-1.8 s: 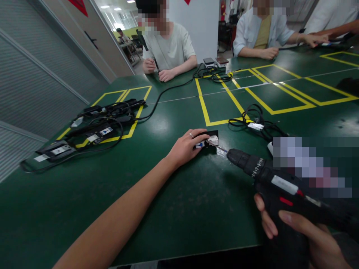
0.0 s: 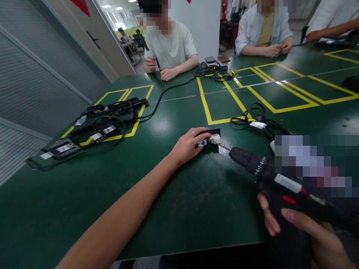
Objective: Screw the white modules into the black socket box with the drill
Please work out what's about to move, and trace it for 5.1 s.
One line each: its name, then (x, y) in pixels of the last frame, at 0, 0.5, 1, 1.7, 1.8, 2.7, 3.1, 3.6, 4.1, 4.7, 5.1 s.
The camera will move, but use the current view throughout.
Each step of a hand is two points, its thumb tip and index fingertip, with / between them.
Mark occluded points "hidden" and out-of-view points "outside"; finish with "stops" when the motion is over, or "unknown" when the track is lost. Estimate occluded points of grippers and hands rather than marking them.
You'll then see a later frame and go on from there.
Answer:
right hand: (256, 209)/(244, 208) (256, 209)/(243, 205) (256, 208)/(241, 203) (256, 208)/(242, 207) (255, 208)/(242, 207) (256, 208)/(241, 205) (255, 207)/(241, 202) (255, 208)/(242, 203) (256, 208)/(242, 202) (256, 209)/(243, 204) (257, 209)/(241, 200)

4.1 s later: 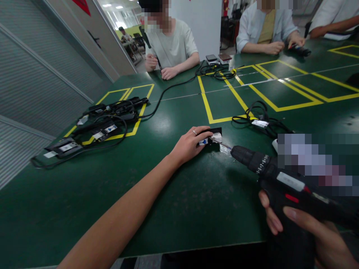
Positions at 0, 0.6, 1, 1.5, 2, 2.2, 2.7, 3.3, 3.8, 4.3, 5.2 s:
black cordless drill: (292, 191) (292, 191) (292, 191) (291, 191) (292, 191) (292, 191) (292, 192) (291, 191) (291, 191) (292, 191) (293, 199)
right hand: (259, 207)/(244, 201) (259, 208)/(245, 203) (259, 208)/(243, 199) (260, 208)/(244, 197) (258, 208)/(245, 201) (259, 207)/(246, 201) (259, 208)/(245, 202) (261, 207)/(246, 204) (258, 207)/(245, 205) (258, 205)/(245, 197) (266, 213)/(242, 202)

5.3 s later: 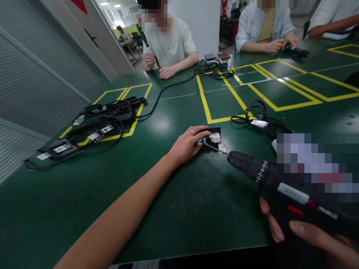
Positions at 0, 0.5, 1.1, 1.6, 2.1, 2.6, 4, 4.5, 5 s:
black cordless drill: (296, 203) (302, 195) (295, 199) stops
right hand: (266, 218)/(245, 211) (264, 213)/(241, 199) (264, 217)/(248, 209) (264, 216)/(245, 212) (262, 216)/(245, 210) (264, 214)/(245, 212) (265, 215)/(245, 212) (261, 216)/(243, 207) (261, 215)/(245, 213)

